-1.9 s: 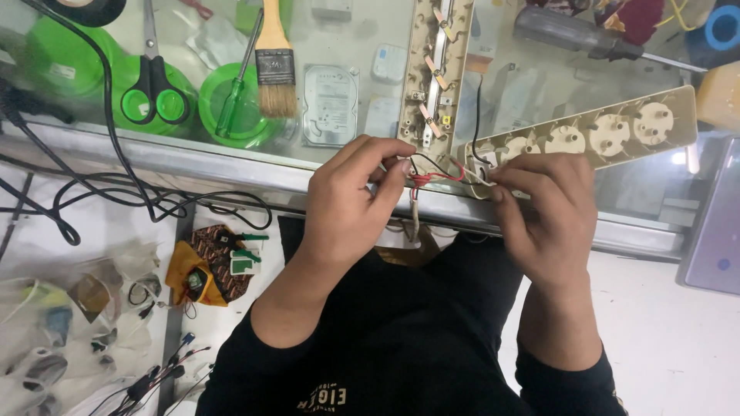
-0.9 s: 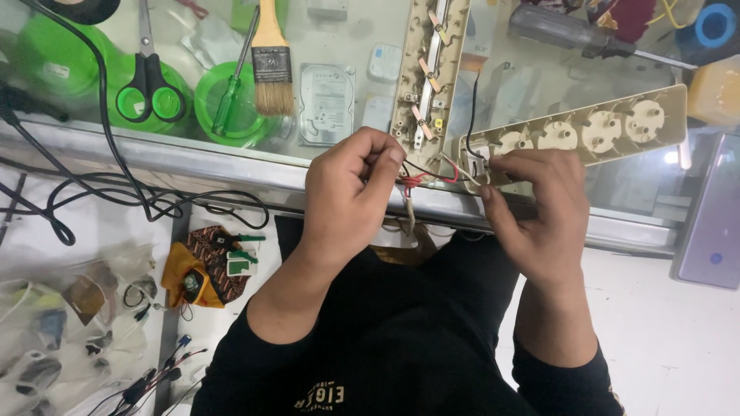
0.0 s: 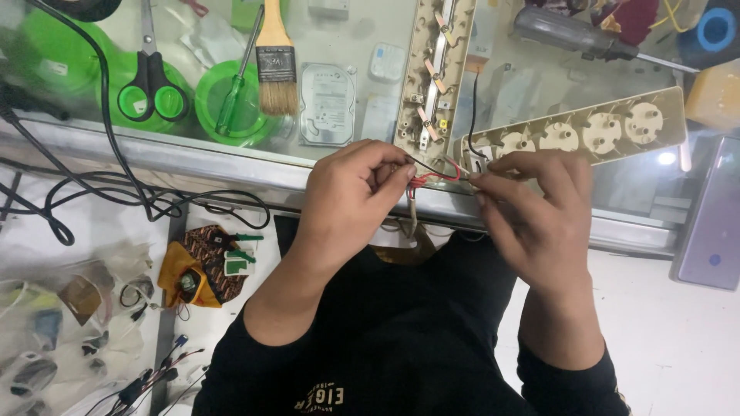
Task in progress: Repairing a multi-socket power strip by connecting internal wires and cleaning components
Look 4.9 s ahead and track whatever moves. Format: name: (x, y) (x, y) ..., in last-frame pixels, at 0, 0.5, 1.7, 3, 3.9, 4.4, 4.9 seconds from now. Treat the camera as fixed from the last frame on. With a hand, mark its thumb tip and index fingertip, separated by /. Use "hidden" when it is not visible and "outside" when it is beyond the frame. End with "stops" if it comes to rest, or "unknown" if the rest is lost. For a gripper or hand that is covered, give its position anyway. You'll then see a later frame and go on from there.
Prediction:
beige power strip cover with four sockets: (576, 133) (576, 133) (576, 133) (578, 131) (588, 130) stops
white power cord with red and black wires: (413, 199) (413, 198) (414, 197) (414, 198) (451, 182) (444, 178) (447, 184)
left hand: (406, 165)/(407, 161) (412, 165)/(412, 164) (407, 160)/(403, 164) (406, 160)/(409, 160) (464, 187)/(461, 154) (460, 175)/(460, 171) (430, 175)/(446, 173)
right hand: (479, 189)/(475, 176) (444, 167)/(462, 156) (495, 188)/(452, 196) (484, 166)/(469, 160) (470, 179)/(497, 139) (470, 182)/(494, 138) (477, 179)/(495, 138)

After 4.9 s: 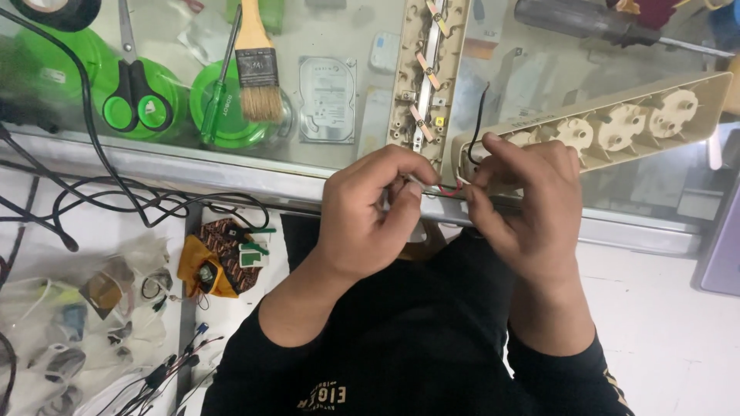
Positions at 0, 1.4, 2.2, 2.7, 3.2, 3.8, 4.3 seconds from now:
beige power strip cover with four sockets: (592, 127) (604, 136) (606, 133) (602, 131) (605, 130) (603, 130) (616, 137)
white power cord with red and black wires: (435, 192) (433, 183) (432, 182) (443, 194) (422, 190) (426, 178) (410, 215)
left hand: (414, 185)/(431, 183) (437, 173)/(443, 174) (437, 174)/(432, 184) (450, 189)/(448, 191) (436, 180)/(436, 185) (424, 171)/(426, 169) (374, 168)/(396, 130)
right hand: (471, 183)/(489, 141) (497, 177)/(503, 147) (457, 196)/(470, 156) (501, 178)/(485, 189) (478, 180)/(495, 183) (491, 172)/(491, 178) (484, 177)/(493, 181)

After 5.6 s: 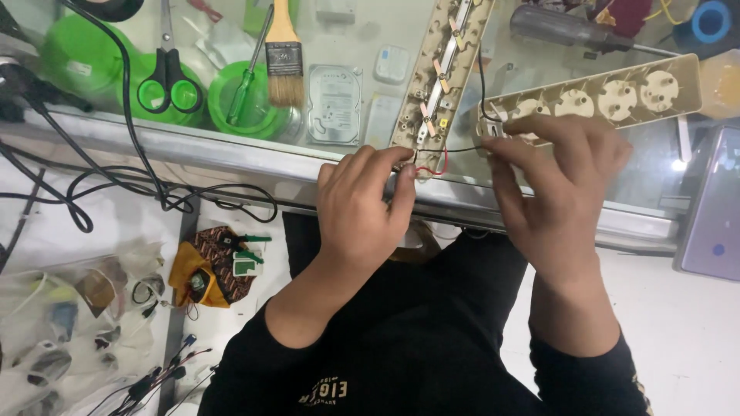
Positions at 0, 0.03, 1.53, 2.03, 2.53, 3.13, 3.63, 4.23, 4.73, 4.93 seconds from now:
beige power strip base with metal contacts: (445, 72) (445, 73) (456, 60) (470, 68) stops
white power cord with red and black wires: (423, 171) (422, 172) (413, 176) (406, 193) (403, 197) (407, 201) stops
left hand: (411, 171)/(409, 156) (407, 167)/(409, 156) (407, 167)/(403, 158) (401, 146)/(405, 153) (400, 155)/(407, 148) (408, 135)/(398, 149) (410, 154)/(403, 158) (413, 141)/(401, 155) (409, 145)/(417, 146) (402, 137)/(401, 155)
right hand: (490, 141)/(491, 137) (478, 137)/(476, 139) (429, 141)/(425, 145) (430, 133)/(425, 146) (427, 139)/(429, 147) (422, 150)/(422, 144) (420, 148)/(423, 150) (424, 147)/(426, 157) stops

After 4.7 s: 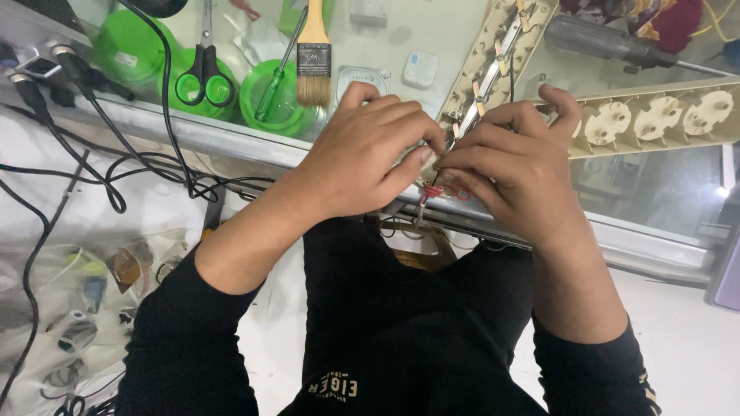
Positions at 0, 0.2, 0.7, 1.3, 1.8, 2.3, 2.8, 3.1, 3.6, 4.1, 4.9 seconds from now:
white power cord with red and black wires: (422, 207) (422, 206) (421, 210) (424, 211) (424, 210) (424, 209) (424, 210) (424, 213) (428, 202) (418, 214) (463, 317)
left hand: (428, 151)/(435, 152) (420, 143)/(418, 161) (444, 160)/(428, 165) (429, 145)/(427, 158) (430, 166)/(429, 169) (421, 160)/(427, 150) (427, 163)/(438, 148) (408, 160)/(417, 152) (448, 205)/(425, 172) (434, 232)/(403, 227) (460, 330)/(450, 329)
right hand: (442, 162)/(442, 163) (442, 159)/(445, 164) (438, 165)/(447, 168) (439, 163)/(449, 165) (437, 168)/(447, 169) (442, 167)/(446, 166) (439, 177)/(446, 175) (480, 165)/(475, 165) (579, 169)/(580, 159) (441, 214)/(454, 171) (520, 323)/(484, 264)

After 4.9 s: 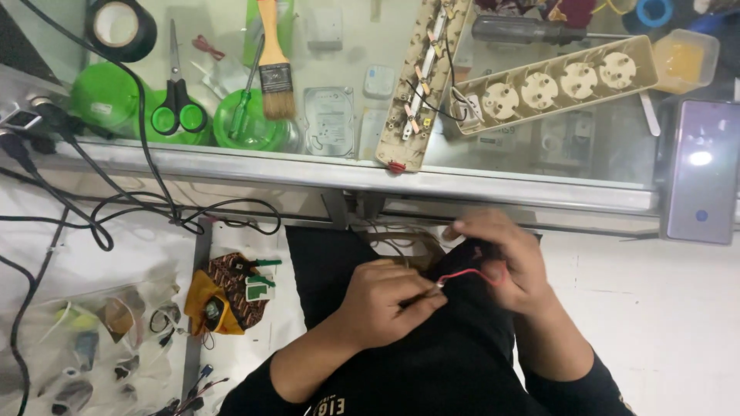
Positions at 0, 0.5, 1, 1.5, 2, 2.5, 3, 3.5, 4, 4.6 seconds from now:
beige power strip base with metal contacts: (424, 79) (424, 79) (424, 79) (424, 79) (424, 79) (424, 79) (424, 79) (434, 49) (433, 46) (436, 39)
white power cord with red and black wires: (444, 281) (346, 301) (443, 296) hidden hidden hidden hidden hidden hidden hidden
maroon patterned cloth: (546, 10) (546, 10) (546, 10) (546, 10) (546, 10) (546, 10) (546, 10) (546, 10) outside outside
left hand: (445, 296)/(437, 298) (321, 295)/(331, 292) (383, 256)/(388, 246) (344, 255)/(354, 252) (399, 247)/(406, 207) (433, 257)/(439, 209) (452, 262)/(454, 228) (402, 155)/(384, 131) (397, 135)/(376, 105) (405, 132)/(382, 102)
right hand: (492, 271)/(456, 229) (423, 251)/(418, 253) (431, 240)/(431, 238) (472, 264)/(464, 250) (418, 267)/(419, 237) (450, 246)/(442, 243) (461, 264)/(456, 261) (563, 130)/(570, 130) outside unknown

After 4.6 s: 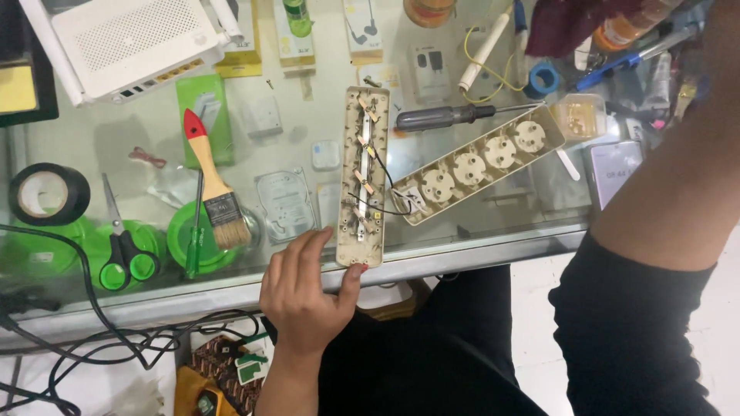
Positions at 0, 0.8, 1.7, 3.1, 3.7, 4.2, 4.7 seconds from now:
beige power strip base with metal contacts: (364, 176) (322, 196) (316, 182) (298, 171) (300, 233) (294, 257) (295, 259)
maroon patterned cloth: (479, 47) (532, 16) stops
left hand: (357, 262)/(329, 231) (333, 271)/(286, 232) (326, 253)/(279, 212) (316, 241)/(252, 221) (298, 312)/(243, 289) (278, 345)/(234, 321) (280, 345)/(234, 319)

